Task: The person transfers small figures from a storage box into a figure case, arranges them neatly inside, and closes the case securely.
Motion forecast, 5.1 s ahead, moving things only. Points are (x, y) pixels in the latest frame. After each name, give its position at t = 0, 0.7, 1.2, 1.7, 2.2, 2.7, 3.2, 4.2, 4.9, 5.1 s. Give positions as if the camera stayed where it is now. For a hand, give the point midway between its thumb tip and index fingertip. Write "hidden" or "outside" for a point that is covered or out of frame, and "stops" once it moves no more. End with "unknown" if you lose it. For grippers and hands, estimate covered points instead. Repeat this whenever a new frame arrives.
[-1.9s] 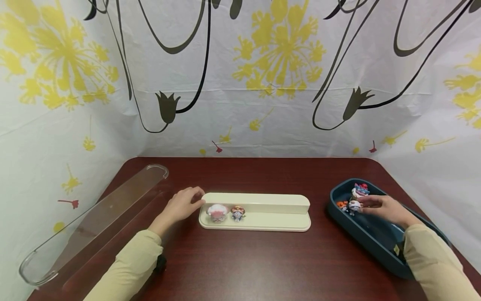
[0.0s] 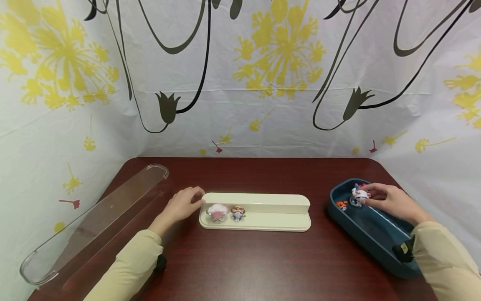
white-headed small figure: (359, 197) (351, 190) (336, 190) (321, 193) (309, 198) (297, 204) (285, 211) (265, 215) (258, 215) (257, 215)
right hand: (366, 196) (355, 189) (341, 188) (325, 192) (313, 197) (300, 204) (288, 212) (268, 215) (261, 215) (260, 215)

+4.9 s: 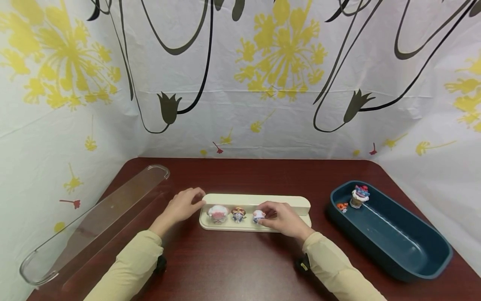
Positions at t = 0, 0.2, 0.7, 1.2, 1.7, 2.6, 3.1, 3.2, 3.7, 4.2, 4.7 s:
right hand: (261, 216) (260, 216) (260, 215) (260, 215) (268, 210) (298, 187) (319, 180) (322, 179) (347, 178) (356, 186) (354, 199)

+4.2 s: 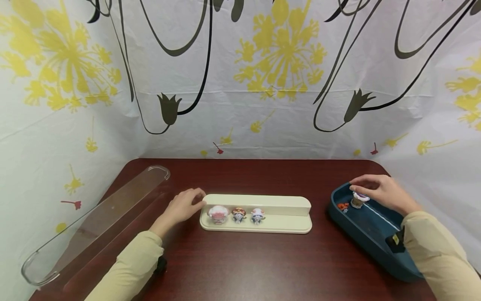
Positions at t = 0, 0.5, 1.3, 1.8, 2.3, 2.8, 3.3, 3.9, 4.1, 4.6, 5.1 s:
orange-headed small figure: (343, 207) (343, 207) (343, 207) (342, 206) (343, 205) (348, 203) (352, 197) (348, 192) (344, 191) (327, 195) (310, 203)
right hand: (357, 186) (355, 199) (349, 207) (346, 207) (346, 206) (352, 201) (356, 196) (351, 190) (347, 190) (330, 194) (312, 202)

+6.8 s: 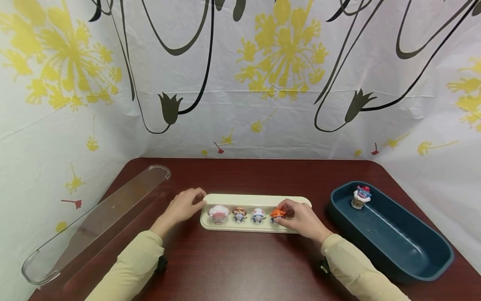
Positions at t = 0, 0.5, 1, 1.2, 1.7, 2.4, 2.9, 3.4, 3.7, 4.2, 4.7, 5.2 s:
right hand: (280, 216) (280, 217) (281, 216) (282, 216) (290, 212) (307, 193) (328, 181) (345, 177) (353, 177) (363, 179) (368, 178) (368, 184)

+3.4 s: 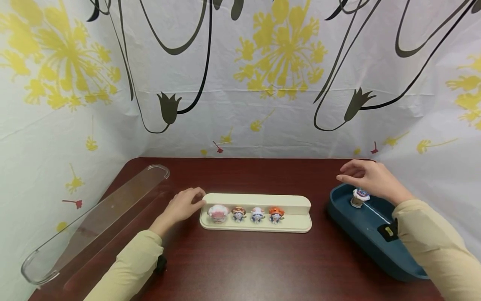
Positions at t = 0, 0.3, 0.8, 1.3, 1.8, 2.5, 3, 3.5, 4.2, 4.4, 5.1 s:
blue cupcake figure with red top: (361, 196) (361, 196) (361, 196) (361, 196) (361, 196) (360, 195) (360, 195) (360, 195) (361, 190) (360, 188) (352, 185)
right hand: (344, 176) (352, 176) (362, 178) (367, 177) (367, 183) (364, 190) (365, 193) (365, 192) (366, 186) (365, 185) (358, 181)

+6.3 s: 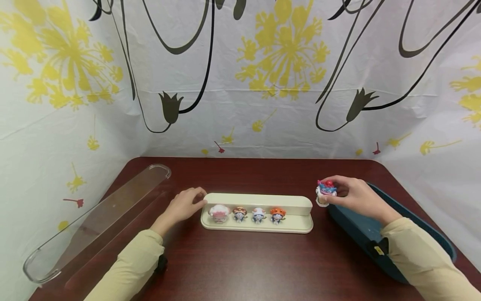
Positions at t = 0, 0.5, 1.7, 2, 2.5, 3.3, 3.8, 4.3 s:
blue cupcake figure with red top: (325, 192) (312, 200) (301, 214) stops
left hand: (211, 199) (211, 199) (210, 199) (211, 199) (211, 199) (211, 199) (206, 197) (200, 195)
right hand: (326, 191) (312, 200) (300, 213) (300, 214) (301, 213) (312, 206) (316, 216) (315, 223)

